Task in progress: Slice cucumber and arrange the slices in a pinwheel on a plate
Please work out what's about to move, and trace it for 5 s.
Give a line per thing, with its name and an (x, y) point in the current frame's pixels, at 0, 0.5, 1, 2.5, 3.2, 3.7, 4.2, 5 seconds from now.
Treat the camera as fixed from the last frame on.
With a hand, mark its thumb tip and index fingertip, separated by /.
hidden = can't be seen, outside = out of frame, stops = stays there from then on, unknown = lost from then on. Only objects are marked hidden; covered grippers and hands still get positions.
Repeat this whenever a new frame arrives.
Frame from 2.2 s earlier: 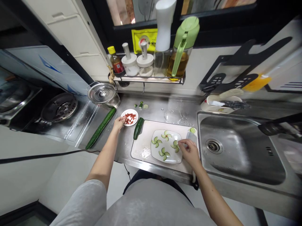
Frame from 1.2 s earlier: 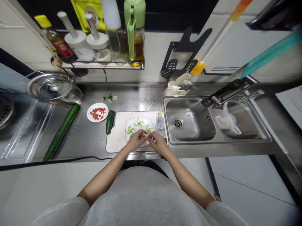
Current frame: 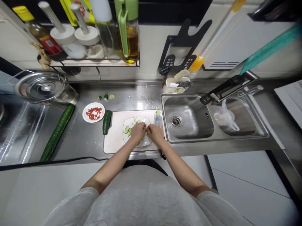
small red chili piece: hidden hidden hidden hidden (91, 113) (113, 121) (129, 129) (136, 134)
left hand: (145, 128)/(146, 127) (144, 128)/(144, 127) (138, 124)/(137, 123) (91, 115)/(92, 116) (95, 112)/(95, 113) (113, 122)/(113, 119) (129, 131)/(129, 126) (131, 132)/(131, 126)
right hand: (148, 129)/(148, 130) (151, 127)/(150, 128) (150, 126)/(150, 127) (159, 127)/(160, 127) (158, 127)/(158, 128) (140, 129)/(139, 129) (132, 131)/(130, 131) (138, 134)/(137, 136)

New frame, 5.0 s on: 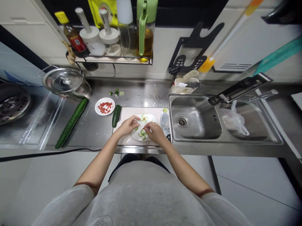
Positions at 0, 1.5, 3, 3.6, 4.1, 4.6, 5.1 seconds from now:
small red chili piece: (144, 128) hidden (144, 134) stops
small red chili piece: hidden hidden hidden hidden (108, 110) (139, 133) (139, 132)
left hand: (140, 125)/(140, 121) (142, 133)/(142, 132) (106, 108)/(108, 108) (105, 109)/(105, 109) (110, 109)/(110, 110) (138, 132)/(138, 133) (136, 131)/(136, 132)
right hand: (146, 128)/(145, 130) (146, 132)/(146, 134) (157, 125)/(157, 127) (156, 125)/(156, 127) (155, 126)/(155, 127) (141, 133)/(140, 133) (141, 132)/(141, 134)

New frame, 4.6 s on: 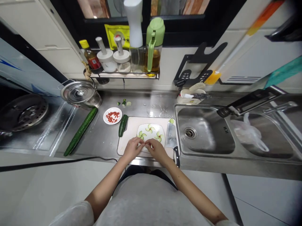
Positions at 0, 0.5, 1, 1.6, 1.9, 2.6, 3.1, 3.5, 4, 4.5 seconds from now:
small red chili piece: (144, 144) (144, 143) hidden hidden hidden (141, 136) stops
left hand: (144, 143)/(144, 145) (142, 142)/(142, 143) (138, 134)/(137, 135) (140, 135)/(138, 134) (140, 134)/(138, 134) (134, 133)/(133, 133) (135, 142)/(134, 139) (137, 145)/(137, 140) (139, 145)/(137, 140) (137, 148)/(135, 141)
right hand: (147, 144)/(145, 144) (147, 143)/(147, 145) (143, 134)/(144, 137) (143, 134)/(144, 136) (144, 134)/(144, 135) (156, 127)/(156, 128) (168, 142)/(168, 141) (164, 147)/(164, 144) (165, 147)/(167, 145) (166, 148)/(170, 146)

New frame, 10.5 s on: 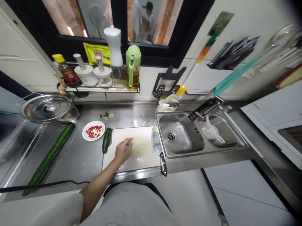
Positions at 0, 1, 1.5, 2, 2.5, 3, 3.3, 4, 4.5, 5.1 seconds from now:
empty white square plate: hidden (223, 194) (179, 138) (163, 124) (141, 118) stops
left hand: (131, 143)/(133, 139) (131, 151)/(132, 147) (130, 158)/(132, 154) (126, 157)/(127, 153) (124, 159)/(124, 154) (124, 159)/(123, 156) (124, 158)/(123, 155) (125, 156)/(125, 152) (119, 147)/(117, 142) (114, 141)/(106, 136)

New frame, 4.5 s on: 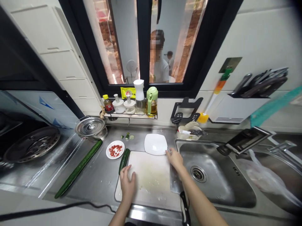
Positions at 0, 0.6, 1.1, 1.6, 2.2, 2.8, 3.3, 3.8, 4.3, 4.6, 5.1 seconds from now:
short cucumber piece: (124, 161) (125, 159) (125, 158) (132, 167) (143, 179) (137, 184) stops
cleaver with black handle: (175, 182) (176, 183) (176, 182) (174, 184) (168, 181) (156, 175) (148, 180) (148, 178) stops
left hand: (132, 172)/(131, 166) (128, 164)/(122, 157) (127, 160)/(122, 154) unknown
right hand: (166, 151)/(169, 151) (180, 197)/(184, 195) (181, 200)/(183, 190) (179, 198)/(181, 193) (173, 191)/(174, 190) (163, 188)/(164, 190) (155, 196)/(155, 198) (155, 196)/(155, 196) (156, 195)/(156, 196) (158, 197)/(155, 195) (157, 197)/(154, 196)

